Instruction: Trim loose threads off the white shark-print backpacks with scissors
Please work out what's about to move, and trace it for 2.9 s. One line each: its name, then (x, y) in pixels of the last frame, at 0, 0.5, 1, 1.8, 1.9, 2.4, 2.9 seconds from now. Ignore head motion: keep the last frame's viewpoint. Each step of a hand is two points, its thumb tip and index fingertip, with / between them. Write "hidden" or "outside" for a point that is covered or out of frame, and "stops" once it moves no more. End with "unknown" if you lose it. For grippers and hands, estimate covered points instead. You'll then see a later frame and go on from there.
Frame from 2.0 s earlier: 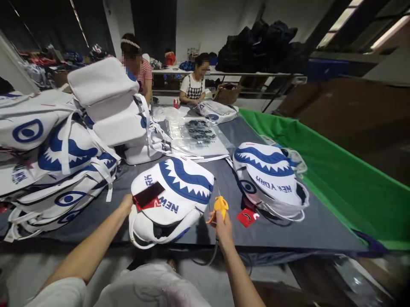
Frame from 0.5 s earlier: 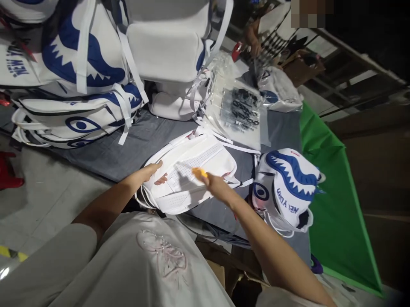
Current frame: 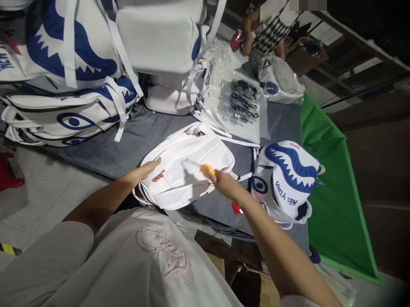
orange air blow gun with hose: (209, 173) (216, 180) (237, 210) (204, 235) (195, 231) (172, 205) (187, 210)
left hand: (161, 157)/(164, 170) (174, 176)/(169, 160) (187, 201)/(193, 186) unknown
right hand: (207, 171)/(210, 178) (219, 177)/(218, 185) (244, 205)/(243, 211) (207, 240)/(204, 242) (193, 236)/(191, 238) (168, 210)/(170, 210) (182, 212)/(184, 215)

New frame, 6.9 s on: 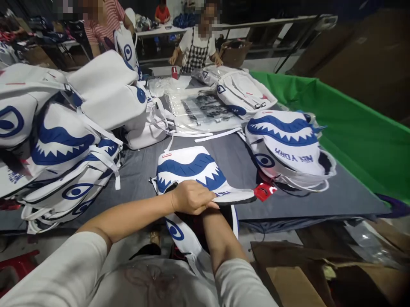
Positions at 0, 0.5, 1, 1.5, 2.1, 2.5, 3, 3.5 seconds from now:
orange air blow gun with hose: hidden (224, 223) (213, 242) (202, 207) (197, 215) (186, 208) (198, 200) (203, 199)
white shark-print backpack: (192, 192) (174, 178) (172, 176) (174, 173) (172, 169) (173, 168) (177, 167) (179, 169)
left hand: (218, 202)/(212, 198) (183, 160)/(179, 162) (181, 148)/(178, 153) (188, 154)/(184, 157) (187, 154)/(185, 156) (191, 160)/(188, 161) (185, 154)/(182, 155) (189, 156)/(185, 157)

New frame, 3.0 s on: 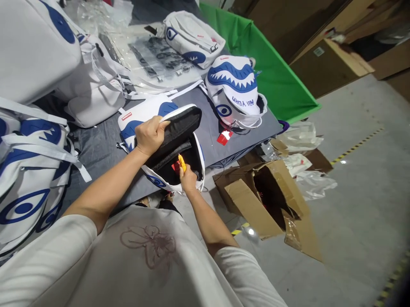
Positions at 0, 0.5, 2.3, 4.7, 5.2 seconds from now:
white shark-print backpack: (161, 139) (164, 140) (169, 141) (157, 124) (165, 123)
left hand: (168, 121)/(162, 124) (174, 123)/(167, 125) (164, 118)/(161, 114) (190, 202)/(185, 198) unknown
right hand: (182, 167)/(185, 166) (184, 166)/(187, 166) (178, 137)/(179, 140) unknown

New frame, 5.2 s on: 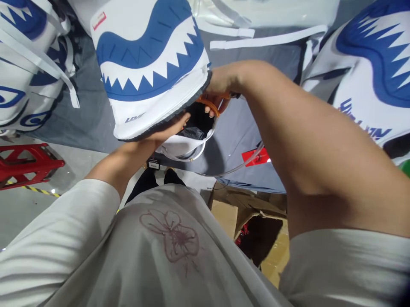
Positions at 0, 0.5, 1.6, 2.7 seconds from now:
orange air blow gun with hose: hidden hidden (173, 128) (195, 105)
white shark-print backpack: (156, 77) (151, 80) (146, 84) (174, 81)

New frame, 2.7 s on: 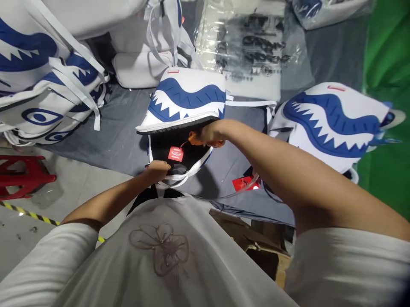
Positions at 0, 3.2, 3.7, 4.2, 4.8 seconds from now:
orange air blow gun with hose: (200, 139) hidden hidden hidden (217, 160)
white shark-print backpack: (183, 119) hidden hidden (379, 117) (379, 117)
white shark-print backpack: hidden outside hidden (154, 124) (173, 137)
left hand: (166, 172)/(165, 171) outside unknown

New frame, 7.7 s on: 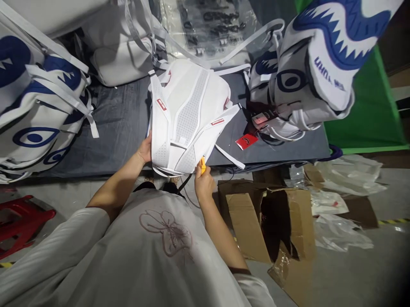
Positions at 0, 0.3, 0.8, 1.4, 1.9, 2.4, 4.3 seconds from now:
orange air blow gun with hose: (202, 165) (200, 169) (212, 189) (183, 189) (206, 190) (212, 200) hidden
white shark-print backpack: (189, 117) (188, 118) (190, 112) (190, 114) (227, 75) (191, 114) (171, 110)
left hand: (153, 128)/(169, 134) (150, 129)/(168, 137) (158, 122)/(176, 126) (177, 168)/(190, 155) (197, 115)/(191, 94) (171, 163)/(182, 145) (171, 99)/(171, 115)
right hand: (199, 169)/(203, 171) (198, 167)/(201, 169) (208, 194)/(210, 196) (183, 193)/(185, 194) (202, 194)/(203, 188) (210, 200)/(207, 201) unknown

